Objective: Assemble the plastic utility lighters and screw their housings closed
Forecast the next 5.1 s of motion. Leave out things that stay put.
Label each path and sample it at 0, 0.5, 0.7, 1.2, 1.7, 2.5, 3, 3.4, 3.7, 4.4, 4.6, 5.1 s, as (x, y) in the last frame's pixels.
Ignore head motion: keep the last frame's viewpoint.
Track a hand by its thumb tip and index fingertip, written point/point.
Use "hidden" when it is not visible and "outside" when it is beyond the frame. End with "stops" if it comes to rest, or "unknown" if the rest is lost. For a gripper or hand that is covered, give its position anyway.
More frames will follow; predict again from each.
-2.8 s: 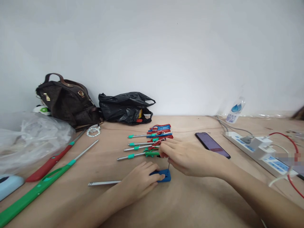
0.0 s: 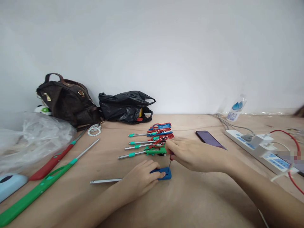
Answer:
small red-handled screwdriver: (171, 158) (170, 158) (171, 160) (168, 165) (168, 159) (168, 158) (170, 161) (169, 163) (171, 160) (170, 160) (170, 162) (169, 164)
right hand: (172, 155)/(173, 158) (173, 154)/(174, 158) (167, 155)/(173, 153) (163, 160)/(168, 157) (162, 158)/(170, 156) (170, 153)/(170, 157) (169, 155)/(173, 157) (169, 156)/(172, 158) (174, 155)/(175, 159) (172, 156)/(173, 161) (168, 158)/(170, 162) (166, 154)/(170, 158)

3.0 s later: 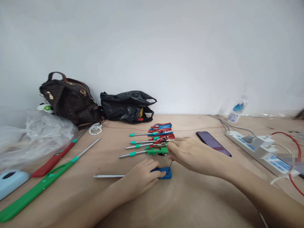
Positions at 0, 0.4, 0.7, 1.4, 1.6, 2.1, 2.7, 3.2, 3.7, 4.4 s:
blue utility lighter: (159, 172) (159, 172) (158, 172) (158, 172) (158, 171) (159, 171) (158, 172) (159, 171) (156, 170) (174, 183)
small red-handled screwdriver: (171, 160) (170, 162) (172, 159) (172, 159) (172, 161) (170, 164) (170, 161) (185, 132) (185, 137) (184, 138)
left hand: (158, 177)/(164, 177) (159, 177)/(165, 177) (158, 177)/(165, 177) (158, 176)/(165, 177) (157, 177)/(165, 177) (158, 177)/(165, 176) (158, 177)/(165, 177) (156, 176)/(165, 177) (151, 173)/(161, 173) (179, 189)/(184, 187)
right hand: (170, 154)/(174, 157) (170, 156)/(173, 157) (175, 155)/(176, 159) (173, 155)/(174, 161) (169, 157)/(171, 162) (167, 154)/(171, 158) (173, 158)/(170, 160) (186, 131)/(187, 133) (190, 143)/(188, 141) (174, 155)/(171, 150)

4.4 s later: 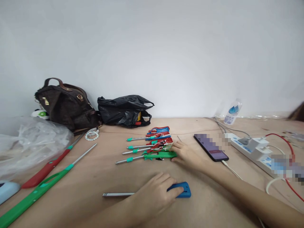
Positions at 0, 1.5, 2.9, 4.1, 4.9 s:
blue utility lighter: (173, 189) (161, 193) stops
green lighter housing half: (161, 155) (164, 173) stops
lighter mechanism with metal tube: (140, 158) (150, 159) (149, 163) (149, 169) (151, 169)
left hand: (178, 196)/(183, 192) (141, 159)/(144, 159) (140, 163)/(140, 168) (139, 169)/(140, 174) (142, 169)/(144, 173)
right hand: (173, 159)/(169, 154) (173, 160)/(174, 161) (178, 167)/(176, 167) (179, 173)/(175, 172) (179, 172)/(175, 171)

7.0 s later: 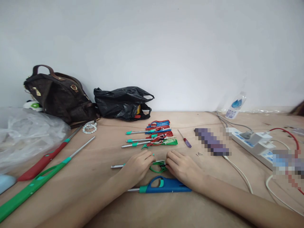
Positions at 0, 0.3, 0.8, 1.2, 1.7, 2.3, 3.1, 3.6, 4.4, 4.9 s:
left hand: (151, 160)/(154, 165) (151, 160)/(154, 166) (150, 162)/(153, 167) (149, 162)/(153, 167) (152, 162)/(154, 166) (150, 161)/(153, 166) (152, 161)/(153, 166) (149, 161)/(153, 164) (149, 157)/(152, 161) (146, 155)/(152, 156)
right hand: (168, 163)/(168, 168) (167, 163)/(168, 167) (168, 163)/(165, 165) (168, 166)/(164, 167) (170, 167)/(162, 166) (168, 167)/(158, 164) (163, 171)/(160, 166) (166, 170)/(159, 164) (169, 164)/(168, 168) (168, 165)/(167, 168)

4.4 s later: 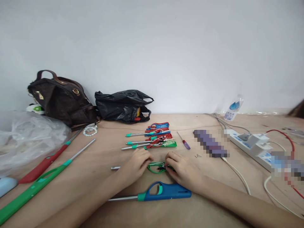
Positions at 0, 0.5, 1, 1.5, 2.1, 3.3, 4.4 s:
teal plastic trigger: hidden (150, 159) (153, 161) (156, 166) (157, 167) stops
left hand: (149, 159)/(152, 163) (145, 157)/(152, 158) (150, 158)/(152, 161) (153, 163)/(154, 166) (155, 164)/(157, 167) (156, 164)/(157, 167) (156, 165)/(161, 167)

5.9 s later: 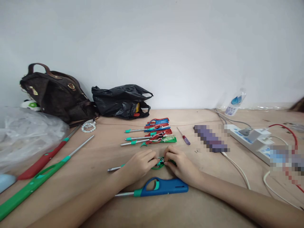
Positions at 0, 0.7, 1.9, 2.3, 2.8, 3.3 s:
lighter mechanism with metal tube: (157, 161) (158, 162) (150, 161) (151, 161) (155, 162) (149, 162)
left hand: (159, 163)/(156, 165) (158, 164)/(155, 166) (150, 158)/(156, 163) (150, 159)/(156, 163) (150, 163)/(155, 168) (148, 155)/(156, 159)
right hand: (167, 161)/(167, 166) (168, 163)/(166, 166) (168, 163)/(165, 164) (167, 163)/(164, 166) (169, 166)/(164, 169) (166, 164)/(161, 163)

